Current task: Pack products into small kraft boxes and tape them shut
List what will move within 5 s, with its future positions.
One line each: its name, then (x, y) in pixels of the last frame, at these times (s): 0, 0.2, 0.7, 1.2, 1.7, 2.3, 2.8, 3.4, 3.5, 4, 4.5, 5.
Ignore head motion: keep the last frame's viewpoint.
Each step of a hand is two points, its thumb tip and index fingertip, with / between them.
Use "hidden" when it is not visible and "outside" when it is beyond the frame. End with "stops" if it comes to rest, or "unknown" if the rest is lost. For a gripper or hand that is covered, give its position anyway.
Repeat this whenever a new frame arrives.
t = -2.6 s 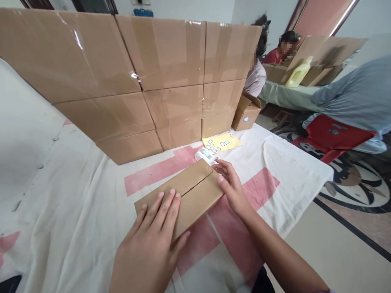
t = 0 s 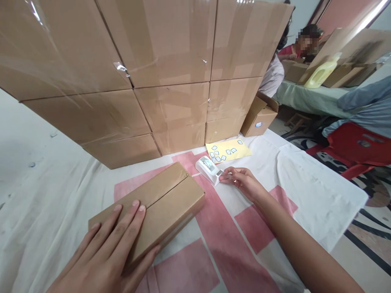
left hand: (146, 251)/(145, 215) (147, 254)/(144, 215) (151, 259)/(145, 216) (151, 260)/(142, 212) (149, 253)/(141, 209) (148, 253)/(143, 209) (146, 256)/(149, 215) (141, 256)/(150, 219) (141, 256)/(155, 225) (145, 255)/(150, 217) stops
right hand: (227, 175)/(232, 180) (228, 177)/(227, 179) (224, 184)/(231, 190) (228, 176)/(232, 182) (227, 176)/(235, 182) (227, 175)/(236, 184) (227, 179)/(228, 186) (221, 176)/(229, 191) (222, 175)/(228, 191) (222, 179)/(231, 193) (231, 168)/(239, 170) (221, 176)/(227, 175)

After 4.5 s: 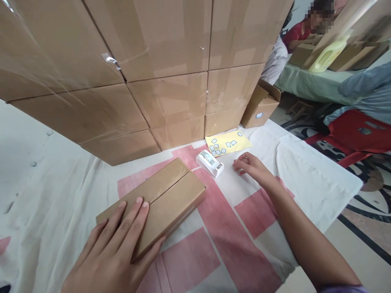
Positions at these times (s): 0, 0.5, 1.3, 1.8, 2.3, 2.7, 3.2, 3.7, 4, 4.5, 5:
small kraft box with closed flaps: (153, 204) (152, 206) (152, 205) (152, 204) (153, 202) (153, 201) (154, 201) (155, 206) (157, 204) (153, 214) (151, 221)
strip of clear tape: hidden hidden hidden hidden hidden (221, 172) (222, 172) (217, 177) (212, 181) (143, 191) (138, 214)
left hand: (149, 247)/(154, 214) (150, 246)/(154, 213) (153, 242)/(154, 212) (152, 243)/(156, 211) (158, 236)/(156, 210) (158, 235)/(154, 206) (159, 233)/(155, 205) (161, 236)/(150, 204) (156, 234)/(149, 205) (151, 245)/(150, 211) (151, 245)/(149, 207)
right hand: (231, 161)/(239, 163) (222, 170)/(227, 169) (220, 170)/(222, 174) (219, 170)/(224, 175) (219, 170)/(225, 175) (218, 170)/(225, 175) (219, 172)/(226, 177) (222, 180)/(217, 177) (219, 188)/(212, 174) (141, 203)/(143, 186) (141, 223)/(134, 200)

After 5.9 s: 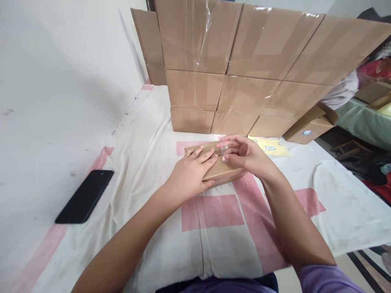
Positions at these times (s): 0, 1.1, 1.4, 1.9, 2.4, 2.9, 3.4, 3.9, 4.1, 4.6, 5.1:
strip of clear tape: (223, 150) (224, 152) (225, 149) (224, 149) (229, 148) (227, 151) (223, 149) (221, 149) (219, 147) (221, 139) (229, 141)
left hand: (212, 179)/(216, 156) (213, 179)/(222, 163) (214, 178)/(222, 162) (214, 177)/(223, 162) (216, 177)/(225, 165) (218, 177)/(225, 164) (216, 176)/(226, 164) (211, 179)/(227, 162) (212, 179)/(226, 164) (216, 181)/(233, 170) (217, 181)/(230, 166)
right hand: (224, 157)/(221, 141) (225, 160)/(219, 146) (226, 157)/(221, 146) (226, 154)/(218, 144) (228, 144)/(225, 143) (228, 144)/(224, 143) (223, 142)/(220, 141) (219, 142)/(218, 140) (215, 139)/(217, 142) (220, 137)/(219, 131) (228, 138)/(226, 136)

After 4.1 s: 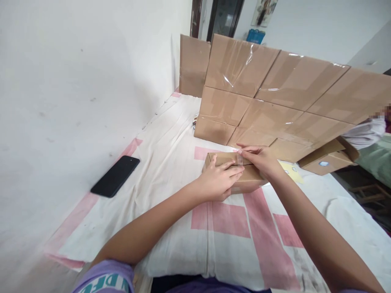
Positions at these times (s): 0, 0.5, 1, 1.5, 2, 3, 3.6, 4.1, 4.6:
strip of clear tape: (239, 159) (242, 152) (251, 154) (242, 165) (244, 161) (247, 160) (254, 157) (250, 159) (246, 161)
left hand: (229, 185)/(243, 175) (232, 188)/(250, 181) (233, 188)/(247, 177) (249, 180)/(243, 176) (240, 170)/(238, 172) (238, 167)/(239, 172) (237, 169)/(242, 167) (239, 179)/(239, 167) (239, 179)/(236, 167)
right hand: (238, 151)/(237, 153) (242, 150)/(241, 145) (251, 152)/(248, 150) (248, 164)/(242, 154) (247, 160)/(245, 148) (249, 167)/(252, 148) (251, 163)/(255, 146) (250, 165)/(250, 151) (247, 169)/(245, 155)

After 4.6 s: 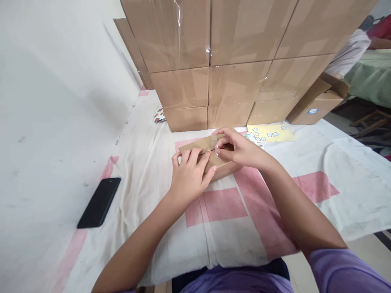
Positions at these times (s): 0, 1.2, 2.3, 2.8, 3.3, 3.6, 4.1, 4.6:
small kraft box with closed flaps: (211, 159) (212, 158) (213, 160) (212, 161) (213, 159) (214, 159) (214, 159) (219, 166)
strip of clear tape: (215, 144) (216, 146) (214, 147) (212, 147) (211, 145) (206, 148) (215, 145) (224, 154)
left hand: (213, 166)/(210, 153) (212, 167)/(210, 155) (212, 166)/(215, 159) (212, 166)/(215, 159) (213, 166)/(216, 160) (212, 166)/(216, 159) (214, 169)/(224, 159) (204, 174)/(220, 168)
right hand: (218, 153)/(213, 138) (220, 155)/(209, 141) (210, 139)/(209, 141) (211, 140)/(209, 143) (211, 131)/(205, 135) (202, 144)/(209, 144) (214, 134)/(220, 139) (260, 175)/(253, 144)

